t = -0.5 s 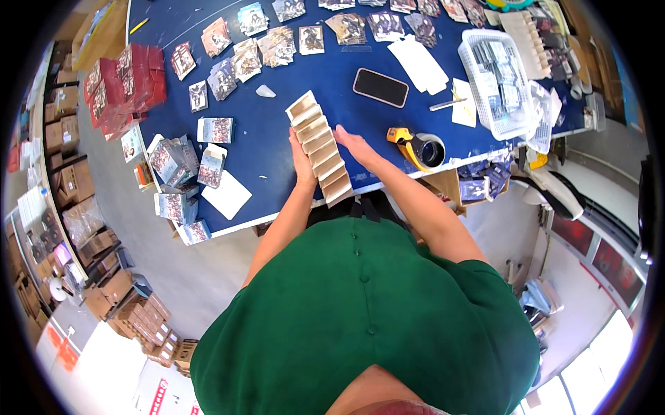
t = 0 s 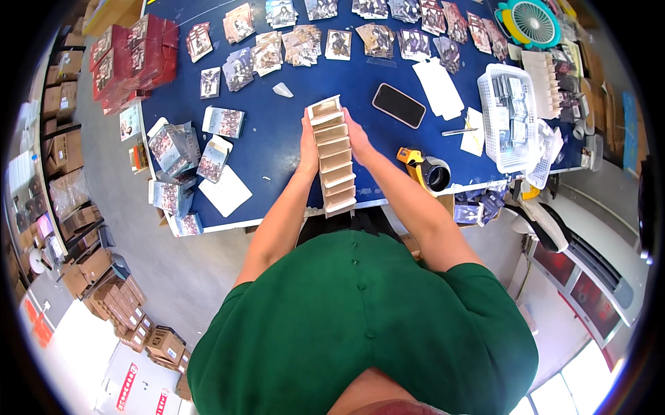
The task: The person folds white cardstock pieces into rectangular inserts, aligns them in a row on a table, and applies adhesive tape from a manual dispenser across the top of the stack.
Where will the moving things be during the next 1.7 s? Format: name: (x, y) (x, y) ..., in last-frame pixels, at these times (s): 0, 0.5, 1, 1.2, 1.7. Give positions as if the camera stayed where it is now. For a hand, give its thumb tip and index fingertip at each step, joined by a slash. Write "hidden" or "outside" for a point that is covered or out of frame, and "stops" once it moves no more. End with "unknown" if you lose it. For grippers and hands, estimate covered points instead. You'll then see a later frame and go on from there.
left hand: (302, 119)/(311, 109) (312, 118)/(302, 104) (307, 102)/(308, 98) (314, 96)/(307, 89) (306, 186)/(295, 173)
right hand: (346, 110)/(334, 110) (320, 111)/(333, 99) (335, 113)/(330, 105) (342, 95)/(342, 87) (367, 165)/(363, 160)

